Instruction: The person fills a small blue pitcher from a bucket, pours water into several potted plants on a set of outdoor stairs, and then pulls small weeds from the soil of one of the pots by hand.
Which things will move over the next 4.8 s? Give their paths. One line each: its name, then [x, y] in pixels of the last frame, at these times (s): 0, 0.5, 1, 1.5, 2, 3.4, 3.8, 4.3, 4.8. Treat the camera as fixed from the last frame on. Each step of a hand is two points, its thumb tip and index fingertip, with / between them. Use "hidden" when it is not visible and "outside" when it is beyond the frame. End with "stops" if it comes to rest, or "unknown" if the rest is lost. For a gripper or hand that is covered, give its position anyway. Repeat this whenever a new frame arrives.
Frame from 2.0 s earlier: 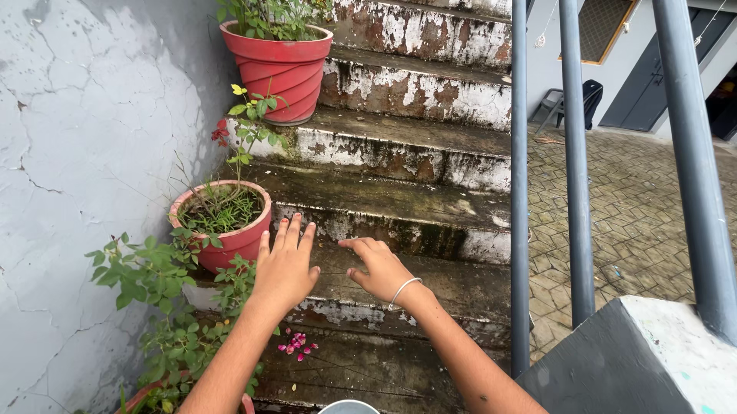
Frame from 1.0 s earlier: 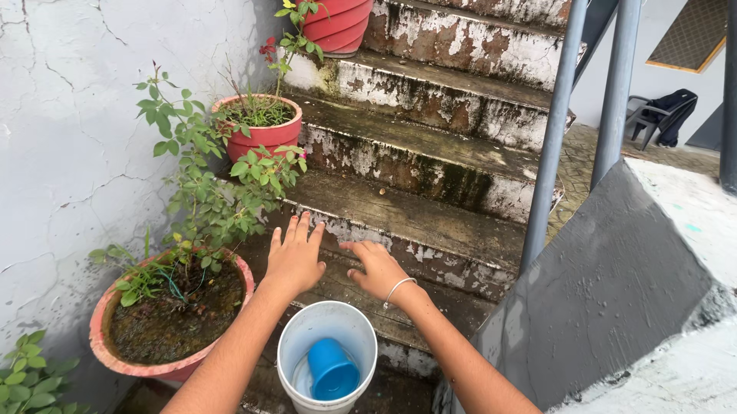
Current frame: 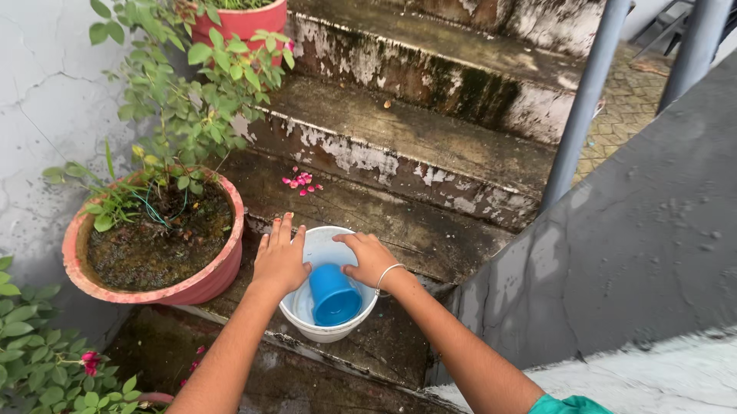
small blue plastic pitcher: [334, 296] [334, 296] [318, 296] [323, 302] [334, 308] [326, 307] [321, 290] [337, 254] [349, 212]
left hand: [308, 267]/[301, 225] [307, 313]/[302, 280] [304, 330]/[308, 303] [310, 302]/[312, 297] [313, 311]/[315, 296] [310, 315]/[309, 291] [311, 299]/[293, 275] [315, 261]/[309, 253] [322, 215]/[317, 215]
right hand: [345, 272]/[336, 240] [329, 318]/[324, 288] [327, 325]/[324, 313] [336, 290]/[330, 282] [339, 306]/[338, 303] [327, 309]/[329, 298] [327, 282]/[335, 287] [359, 246]/[362, 252] [386, 206]/[391, 215]

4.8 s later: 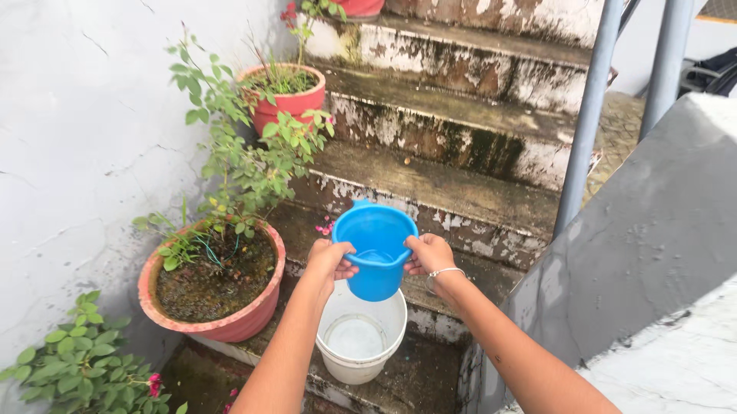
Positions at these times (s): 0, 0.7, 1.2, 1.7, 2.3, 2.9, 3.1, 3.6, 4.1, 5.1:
small blue plastic pitcher: [374, 248] [364, 178] [363, 151] [353, 142] [310, 113] [305, 34] [308, 20] [308, 12] [278, 35] [289, 46]
left hand: [353, 250]/[348, 250] [336, 168]/[330, 174] [334, 140]/[329, 146] [325, 131]/[320, 137] [285, 107]/[282, 112] [279, 25]/[272, 31] [283, 10]/[278, 17] [279, 1]/[273, 6] [244, 30]/[228, 24] [146, 88]/[145, 88]
right hand: [406, 241]/[411, 249] [408, 167]/[413, 178] [410, 136]/[414, 147] [397, 127]/[401, 136] [345, 97]/[351, 107] [341, 25]/[348, 37] [346, 7]/[352, 20] [348, 1]/[355, 11] [322, 13]/[324, 22] [307, 41]/[316, 43]

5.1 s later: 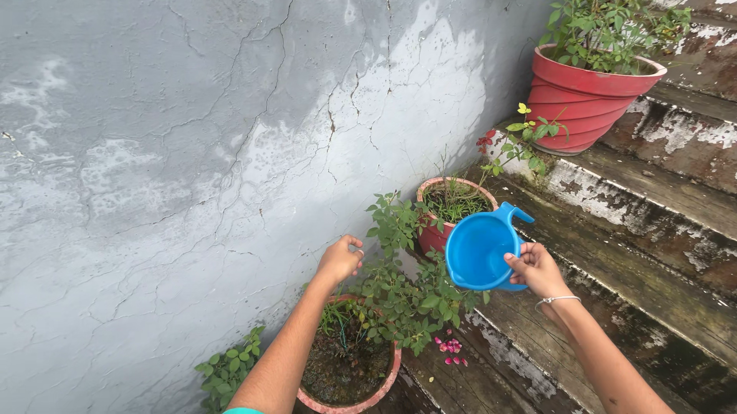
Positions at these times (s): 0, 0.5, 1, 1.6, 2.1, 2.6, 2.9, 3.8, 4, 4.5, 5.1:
small blue plastic pitcher: [487, 250] [455, 242] [424, 236] [419, 237] [439, 251] [428, 255] [424, 250] [430, 275] [441, 268] [491, 250] [427, 238]
left hand: [362, 253]/[361, 247] [355, 267]/[361, 258] [345, 266]/[350, 255] [334, 268]/[333, 255] [346, 274]/[345, 259] [355, 277]/[352, 262] [353, 279]/[351, 264] [362, 288]/[361, 271] [367, 287]/[366, 272] [387, 280]/[387, 264] [354, 280]/[355, 263]
right hand: [507, 255]/[515, 256] [457, 251]/[467, 247] [422, 248]/[434, 242] [421, 248]/[432, 242] [440, 265]/[451, 258] [430, 269]/[441, 261] [427, 264]/[438, 256] [440, 291]/[451, 281] [456, 281]/[466, 272] [494, 267]/[508, 259] [432, 254]/[444, 244]

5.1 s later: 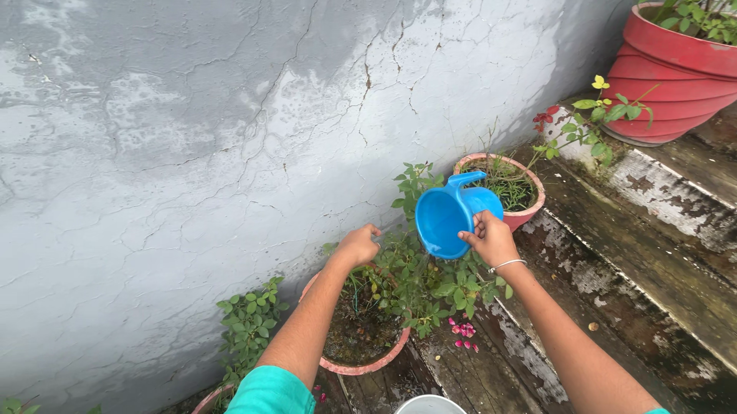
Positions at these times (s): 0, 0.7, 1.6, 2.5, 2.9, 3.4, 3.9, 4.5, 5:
small blue plastic pitcher: [456, 217] [402, 180] [375, 189] [358, 196] [354, 193] [353, 195] [364, 195] [372, 200] [360, 203]
left hand: [372, 249]/[376, 233] [323, 240]/[324, 227] [308, 225]/[314, 214] [306, 226]/[315, 216] [305, 224]/[313, 214] [303, 223]/[313, 213] [312, 224]/[323, 214] [326, 226]/[336, 216] [321, 230]/[333, 219]
right hand: [459, 235]/[474, 227] [400, 193]/[413, 186] [374, 203]/[387, 197] [354, 214]/[368, 206] [349, 212]/[362, 203] [351, 214]/[365, 204] [364, 215]/[377, 205] [377, 222]/[390, 211] [365, 228]/[377, 216]

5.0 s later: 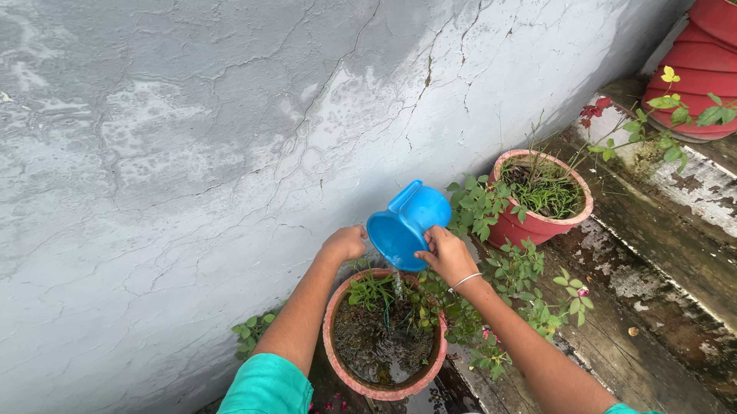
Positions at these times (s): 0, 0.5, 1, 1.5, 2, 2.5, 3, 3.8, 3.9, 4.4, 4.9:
small blue plastic pitcher: [409, 227] [393, 223] [429, 236] [499, 283] [585, 348] [626, 331] [619, 334] [663, 407] outside outside outside
left hand: [354, 251]/[364, 236] [339, 253]/[345, 241] [361, 264]/[363, 239] [453, 282]/[438, 248] [572, 310]/[567, 285] [629, 284]/[623, 265] [604, 296]/[596, 268] [625, 392]/[605, 347] [630, 407]/[607, 359] outside/[601, 405] outside
right hand: [416, 256]/[431, 243] [403, 259]/[416, 244] [434, 268]/[452, 257] [545, 300]/[549, 303] [660, 341]/[644, 358] [704, 318]/[720, 330] outside/[700, 328] outside outside outside outside

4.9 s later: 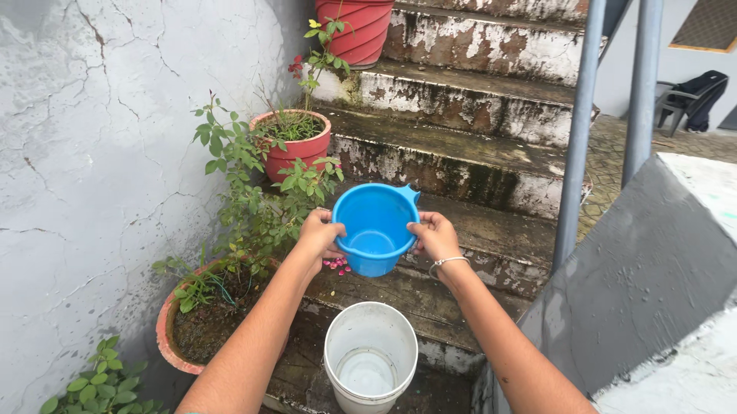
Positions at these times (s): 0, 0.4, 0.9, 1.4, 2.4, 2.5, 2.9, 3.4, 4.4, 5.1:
small blue plastic pitcher: [374, 228] [374, 261] [359, 309] [352, 352] [353, 375] [355, 374] [372, 377] [384, 323] [406, 222] [392, 191]
white plastic bucket: [370, 358] [370, 358] [370, 358] [370, 358] [352, 359] [356, 358] [372, 361] [392, 304] [410, 206] [397, 182]
left hand: [343, 233]/[333, 218] [342, 263]/[333, 249] [338, 309]/[327, 299] [341, 366]/[330, 361] [313, 382]/[306, 374] [317, 379]/[309, 370] [332, 366]/[326, 353] [340, 306]/[335, 292] [367, 204]/[355, 194] [361, 176]/[345, 166]
right hand: [410, 226]/[413, 218] [410, 263]/[414, 255] [403, 306]/[397, 305] [397, 365]/[421, 367] [390, 372]/[398, 377] [393, 370]/[399, 374] [416, 364]/[419, 372] [442, 312]/[441, 321] [454, 209]/[454, 220] [435, 184]/[437, 194]

